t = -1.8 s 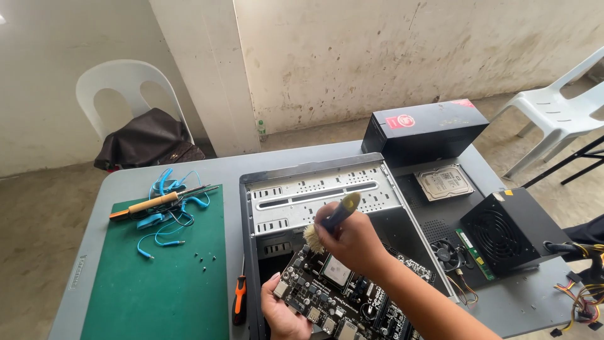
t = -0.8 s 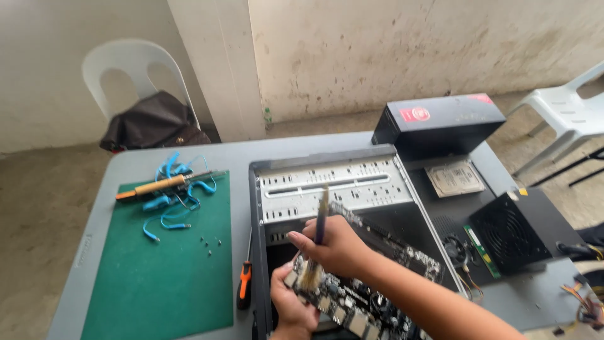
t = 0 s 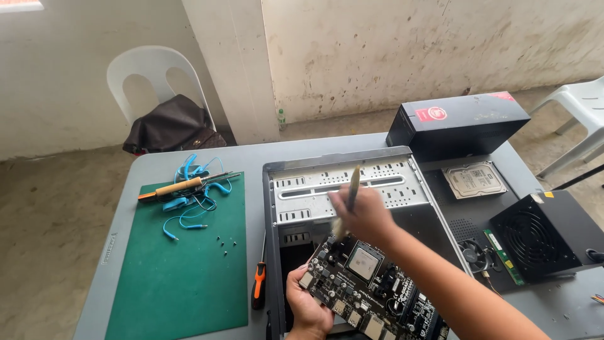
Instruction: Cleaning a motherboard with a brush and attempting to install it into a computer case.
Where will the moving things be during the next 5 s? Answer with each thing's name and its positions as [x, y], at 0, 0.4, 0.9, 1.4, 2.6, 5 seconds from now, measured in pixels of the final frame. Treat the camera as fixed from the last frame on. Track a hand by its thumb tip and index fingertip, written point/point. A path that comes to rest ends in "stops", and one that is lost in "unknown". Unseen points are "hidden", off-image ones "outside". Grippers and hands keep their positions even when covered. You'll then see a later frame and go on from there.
blue and yellow paintbrush: [349, 200] [352, 202] [394, 210] [417, 301] [443, 320] [455, 336]
left hand: [303, 270]/[323, 256] [304, 272]/[319, 258] [300, 272]/[315, 256] [295, 272]/[307, 264] [294, 268]/[310, 257] [303, 275]/[308, 247]
right hand: [328, 200]/[342, 221] [331, 199]/[349, 218] [364, 226]/[375, 229] [387, 278]/[402, 297] [410, 323]/[415, 329] [464, 336]/[465, 332]

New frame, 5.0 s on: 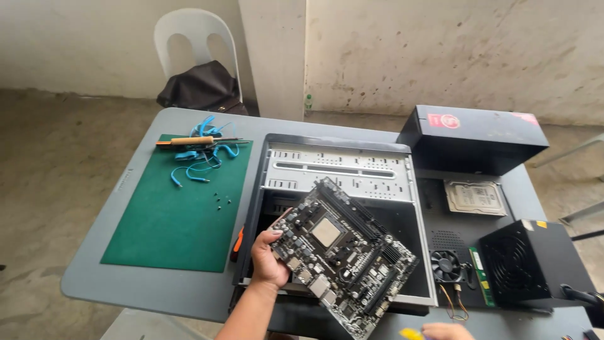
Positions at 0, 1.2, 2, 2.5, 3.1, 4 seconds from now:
blue and yellow paintbrush: [413, 334] [361, 262] [371, 269] [379, 294] [372, 296] [390, 288]
left hand: [278, 235]/[291, 214] [278, 240]/[276, 241] [275, 242]/[276, 240] [270, 237]/[272, 234] [270, 238]/[279, 228] [272, 237]/[276, 231]
right hand: [422, 336]/[424, 334] [337, 251]/[352, 269] [349, 260]/[358, 281] [357, 290]/[353, 296] [349, 298]/[374, 304] [365, 285]/[391, 305]

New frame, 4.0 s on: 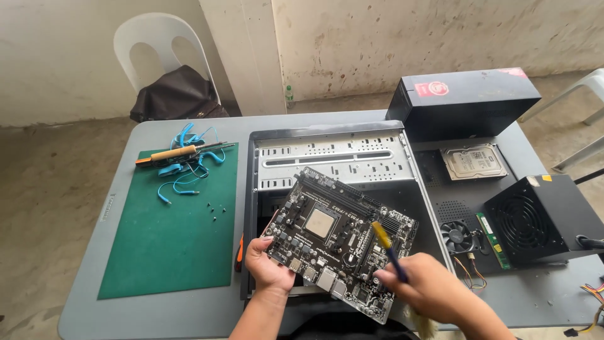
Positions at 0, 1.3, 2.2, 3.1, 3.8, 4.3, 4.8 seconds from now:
blue and yellow paintbrush: [401, 274] [468, 231] [439, 206] [378, 289] [363, 176] [405, 203] [436, 199]
left hand: [270, 242]/[273, 235] [273, 242]/[274, 239] [276, 244]/[274, 247] [274, 251]/[273, 254] stops
right hand: [375, 275]/[406, 291] [406, 223]/[408, 222] [393, 211]/[393, 202] [346, 269]/[370, 276] [341, 195]/[345, 191] [387, 215]/[396, 213] [411, 207]/[415, 223]

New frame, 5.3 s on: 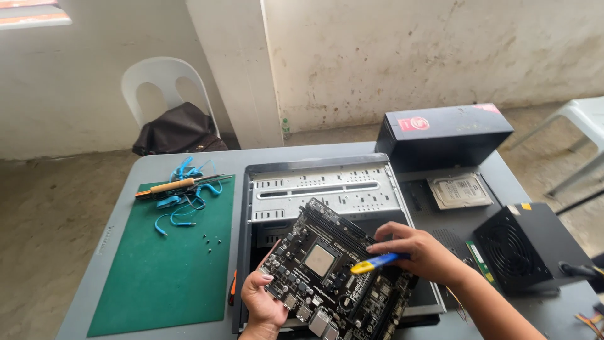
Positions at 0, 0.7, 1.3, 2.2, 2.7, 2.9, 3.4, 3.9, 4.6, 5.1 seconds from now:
blue and yellow paintbrush: [385, 260] [398, 261] [391, 266] [372, 263] [368, 257] [373, 246] [378, 245] [385, 241] [383, 269] [439, 246]
right hand: [387, 263]/[369, 252] [388, 271]/[385, 258] [382, 272]/[388, 264] [379, 270]/[382, 256] [375, 261]/[383, 256] [376, 264]/[383, 259] [376, 259]/[385, 259] [376, 264]/[372, 255] [381, 271]/[374, 262] [398, 236]/[396, 250]

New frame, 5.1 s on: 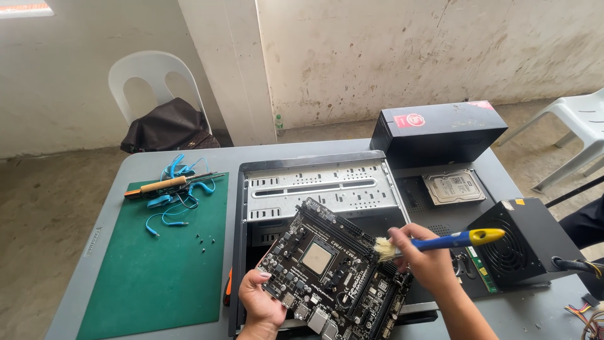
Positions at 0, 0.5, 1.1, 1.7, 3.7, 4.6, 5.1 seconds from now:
blue and yellow paintbrush: [436, 244] [394, 220] [399, 252] [397, 275] hidden [265, 311] [282, 281]
left hand: [265, 278]/[262, 279] [265, 279]/[263, 280] [265, 279]/[264, 281] [267, 278]/[265, 281] [275, 268]/[273, 255] [285, 279]/[276, 296] [245, 262]/[269, 261]
right hand: [394, 234]/[393, 247] [383, 251]/[395, 242] [384, 261]/[382, 255] [389, 261]/[383, 260] unknown

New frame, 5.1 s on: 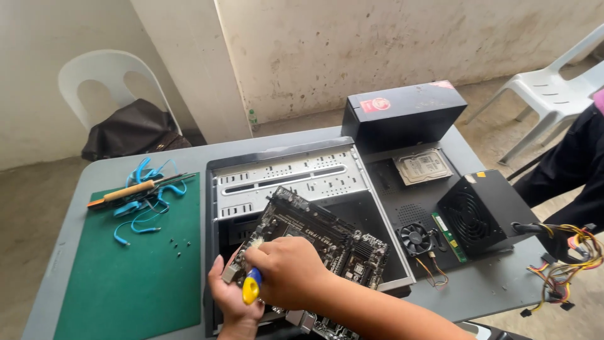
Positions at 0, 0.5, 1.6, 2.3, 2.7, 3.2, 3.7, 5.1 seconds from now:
blue and yellow paintbrush: [253, 274] [263, 278] [307, 275] [364, 304] [403, 236] [400, 226] [411, 218] [269, 222]
left hand: [218, 260]/[243, 256] [226, 261]/[246, 246] [228, 265]/[247, 250] [226, 266]/[241, 256] [227, 268]/[240, 257] [231, 269]/[245, 249] [230, 267]/[247, 247] [234, 269]/[253, 246]
right hand: [257, 285]/[254, 271] [244, 275]/[260, 274] [280, 279]/[303, 289] [333, 312]/[335, 318] [384, 225]/[383, 244] [380, 215]/[375, 236] [372, 219]/[375, 232] [250, 224]/[262, 236]

